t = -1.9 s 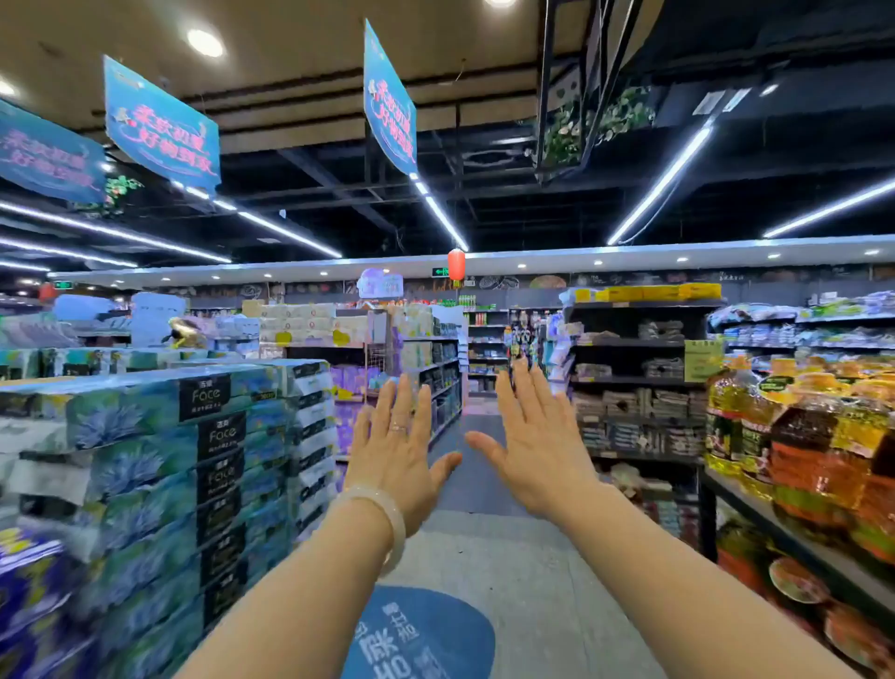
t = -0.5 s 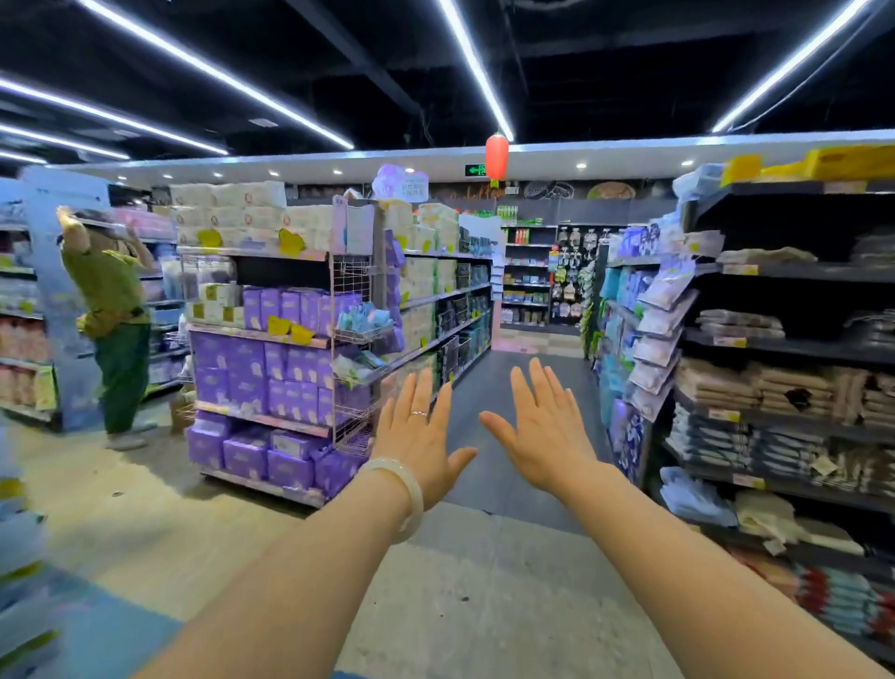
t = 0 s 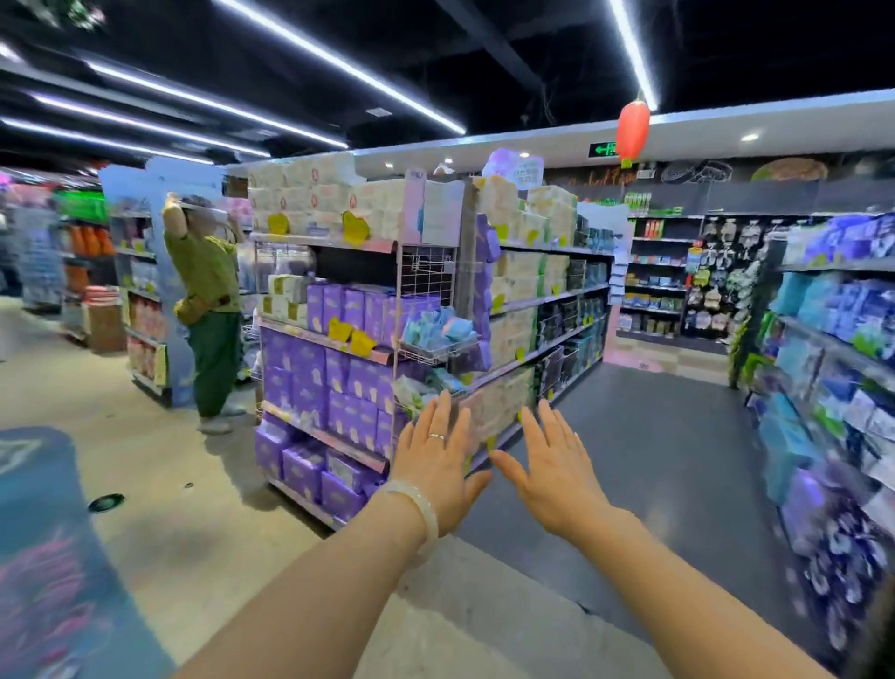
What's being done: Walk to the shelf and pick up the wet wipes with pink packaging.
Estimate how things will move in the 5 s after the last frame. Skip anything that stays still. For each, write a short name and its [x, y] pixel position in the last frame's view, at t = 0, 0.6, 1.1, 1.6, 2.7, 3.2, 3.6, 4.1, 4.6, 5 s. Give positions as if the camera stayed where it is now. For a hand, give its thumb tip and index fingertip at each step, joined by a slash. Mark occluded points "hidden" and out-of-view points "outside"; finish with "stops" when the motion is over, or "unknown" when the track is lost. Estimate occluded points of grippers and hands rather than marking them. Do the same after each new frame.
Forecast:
pink and blue wet wipes pack: hidden [457, 328] [457, 328] [456, 327] [448, 332] [455, 329] [468, 342] [469, 342] [479, 351] [451, 394]
pink and blue wet wipes pack: hidden hidden hidden [469, 327] [469, 327] [468, 324] [466, 314] [471, 322] [487, 309] [473, 365]
left hand: [489, 463]/[463, 396] [482, 356]/[469, 334] [467, 332]/[455, 315] [464, 327]/[447, 317] [451, 317]/[439, 328] [457, 318]/[449, 322] [465, 331]/[462, 336] [462, 331]/[463, 333] [474, 341]/[469, 345] [445, 382]/[442, 402]
right hand: [491, 447]/[523, 398] [494, 348]/[505, 332] [474, 334]/[476, 318] [460, 307]/[457, 318] [466, 342]/[446, 327] [459, 328]/[453, 324] [461, 315]/[464, 320] [456, 314]/[464, 321] [488, 313]/[479, 315] [474, 362]/[466, 373]

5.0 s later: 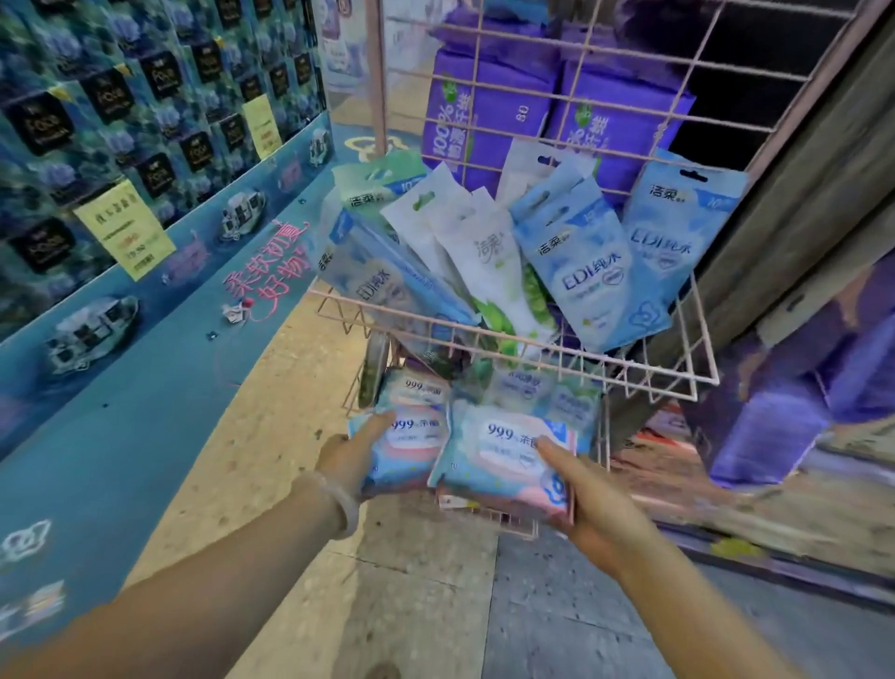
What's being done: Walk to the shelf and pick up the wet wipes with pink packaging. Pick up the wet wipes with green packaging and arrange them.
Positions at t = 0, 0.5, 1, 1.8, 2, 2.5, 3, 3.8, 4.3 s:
pink and blue wet wipes pack: [406, 445] [431, 395] [430, 396] [439, 408] stops
pink and blue wet wipes pack: [506, 456] [434, 368] [437, 366] [442, 378] stops
bunch of green wet wipes packs: [531, 392] [531, 392] [531, 392] [539, 414] [525, 419] [521, 467] [506, 486] [509, 505] [489, 496]
left hand: [398, 410]/[385, 437] [406, 342]/[420, 357] [433, 352]/[412, 366] [392, 393]/[363, 415] [449, 438]/[442, 449] [516, 451]/[514, 455] [504, 471]/[505, 475] [518, 514]/[509, 500] [495, 509]/[494, 495]
right hand: [533, 450]/[510, 445] [459, 360]/[471, 362] [458, 361]/[460, 364] [514, 407]/[525, 416] [546, 399]/[544, 411] [585, 439]/[580, 445] [550, 421]/[563, 425] [571, 436]/[572, 445] [523, 405]/[564, 414]

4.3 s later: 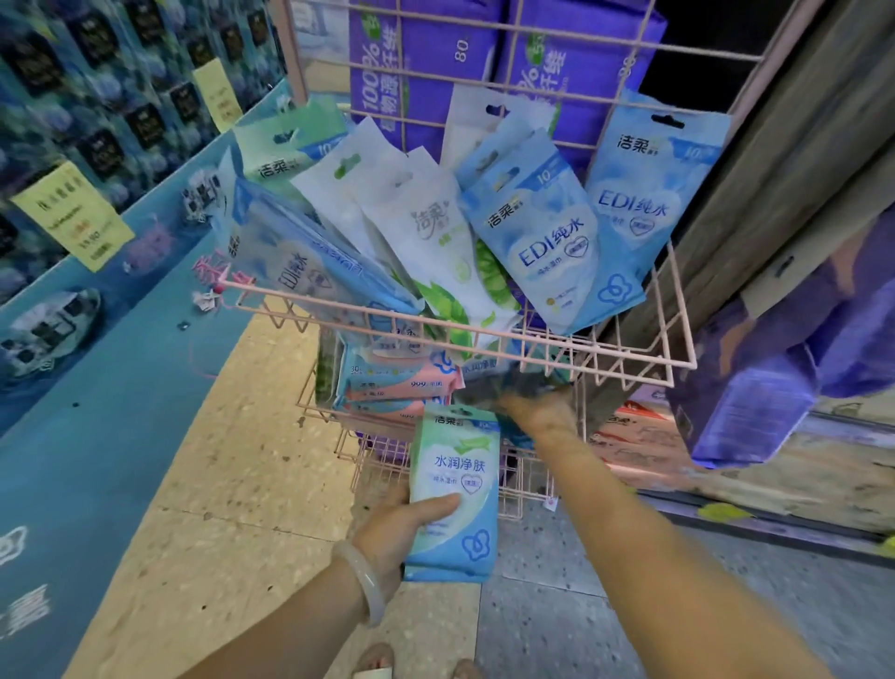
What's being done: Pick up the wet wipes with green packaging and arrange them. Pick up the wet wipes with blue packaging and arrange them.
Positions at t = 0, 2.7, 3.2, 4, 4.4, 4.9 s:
bunch of green wet wipes packs: [454, 493] [527, 374] [444, 290] [479, 268] [481, 227] [623, 240]
bunch of blue wet wipes packs: [576, 227] [576, 227] [601, 225] [602, 248] [727, 189] [865, 250]
left hand: [461, 506]/[462, 490] [620, 324]/[633, 270] [451, 295]/[463, 290] [501, 295]/[520, 282] [489, 252]/[518, 246] [640, 271]/[585, 198]
right hand: [495, 388]/[540, 394] [567, 373]/[540, 280] [504, 247]/[560, 175] [568, 240]/[645, 190] [696, 183]/[754, 131] [864, 239]/[884, 178]

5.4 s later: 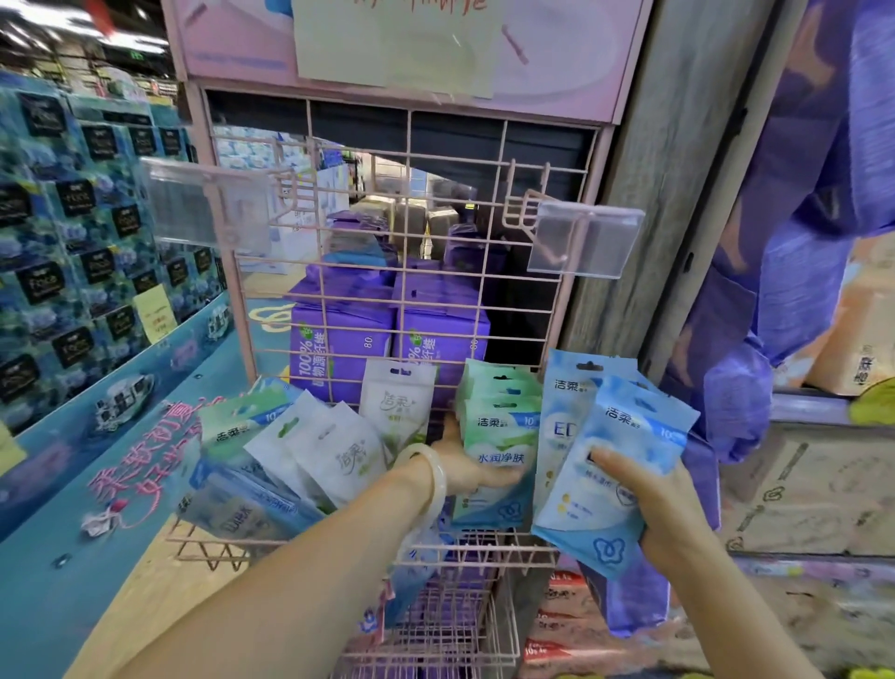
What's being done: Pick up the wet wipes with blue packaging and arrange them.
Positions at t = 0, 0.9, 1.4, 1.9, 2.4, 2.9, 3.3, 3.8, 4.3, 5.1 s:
bunch of green wet wipes packs: [499, 448] [476, 446] [492, 444] [483, 445] stops
bunch of blue wet wipes packs: [608, 462] [583, 460] [614, 479] [405, 504] [154, 588] [178, 572] [179, 572] [171, 571] [130, 587] [118, 630]
bunch of white leaf-print wipes packs: [324, 454] [324, 454] [324, 454] [324, 454] [345, 470] [360, 443] [380, 433] [377, 447] [365, 470] [365, 470]
blue wet wipes pack: [245, 507] [245, 507] [245, 507] [245, 507] [245, 507] [245, 507] [245, 507] [245, 507] [216, 501] [20, 640]
green wet wipes pack: [240, 423] [240, 423] [240, 423] [240, 423] [240, 423] [240, 423] [240, 423] [240, 423] [240, 423] [248, 469]
left hand: [523, 480]/[483, 429] [486, 477]/[457, 440] [491, 454]/[457, 430] [431, 532]/[393, 425] [196, 571]/[200, 535] [209, 563]/[212, 522] [210, 565]/[214, 521] [210, 571]/[207, 513] [157, 575]/[161, 524] [117, 568]/[165, 560]
right hand: [594, 458]/[594, 420] [565, 453]/[579, 407] [597, 477]/[598, 430] [418, 441]/[391, 427] [330, 484]/[357, 411] [333, 452]/[378, 403] [352, 425]/[423, 400] [344, 428]/[435, 408] [273, 494]/[297, 459] [178, 501]/[200, 515]

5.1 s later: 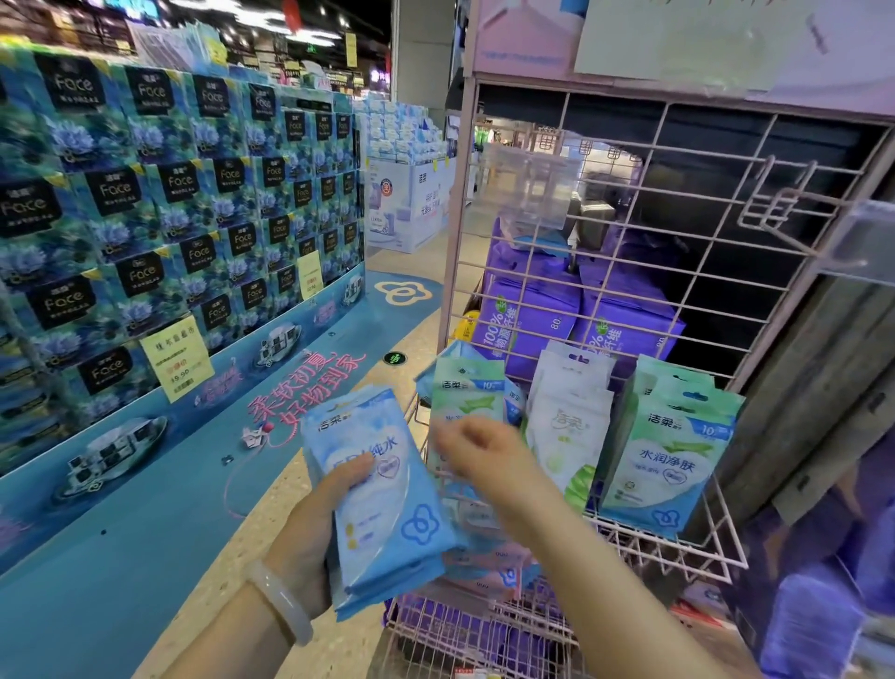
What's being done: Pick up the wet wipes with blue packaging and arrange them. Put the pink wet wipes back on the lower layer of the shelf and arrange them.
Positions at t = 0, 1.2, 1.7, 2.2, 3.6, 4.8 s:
bunch of blue wet wipes packs: [378, 511] [424, 465] [384, 470] [370, 452] [451, 409] [451, 409]
blue wet wipes pack: [380, 490] [457, 447] [397, 448] [369, 431] hidden hidden
green wet wipes pack: [468, 413] [666, 489] stops
pink and blue wet wipes pack: [506, 392] [506, 392] [458, 383] [491, 313] [593, 588] [606, 581]
left hand: [377, 465]/[408, 468] [430, 424]/[456, 423] [388, 430]/[410, 424] [367, 418]/[392, 416] [397, 512]/[359, 487] [483, 516]/[446, 506]
right hand: [421, 425]/[431, 441] [670, 496]/[734, 459] [452, 409]/[478, 363] [477, 336]/[523, 305] [596, 560]/[622, 548] [565, 581]/[631, 567]

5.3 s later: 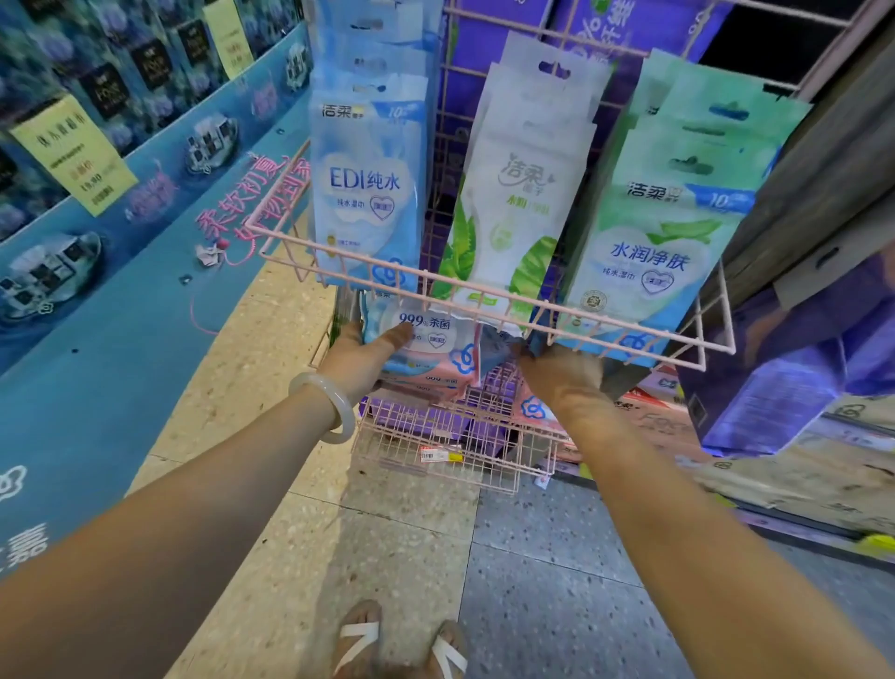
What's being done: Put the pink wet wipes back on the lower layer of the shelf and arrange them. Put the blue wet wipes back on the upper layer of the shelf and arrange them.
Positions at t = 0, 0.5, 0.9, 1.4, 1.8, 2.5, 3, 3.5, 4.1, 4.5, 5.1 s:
bunch of blue wet wipes packs: [371, 175] [371, 175] [371, 175] [371, 175] [371, 175] [371, 175] [371, 175] [422, 101] [358, 101] [354, 107] [354, 107]
pink and blue wet wipes pack: [548, 392] [519, 393] stops
blue wet wipes pack: [501, 350] [496, 334] [496, 339] [517, 371] [528, 403] [443, 298] [385, 190] [393, 161] [373, 198] [373, 187] [362, 189]
left hand: [408, 323]/[392, 320] [394, 323]/[386, 321] [396, 323]/[387, 326] [404, 322]/[385, 327] [409, 341]/[354, 341] [413, 333]/[418, 287] [383, 190]/[350, 101] [376, 174]/[378, 81] [368, 175]/[344, 77] [360, 183]/[292, 96] [429, 328]/[402, 319]
right hand: [515, 338]/[539, 332] [485, 358]/[488, 344] [475, 350]/[487, 342] [532, 362]/[533, 367] [543, 404]/[543, 407] [453, 325]/[455, 307] [360, 171]/[408, 168] [386, 104]/[411, 109] [292, 135]/[360, 73] [320, 75]/[378, 94] [443, 397]/[463, 369]

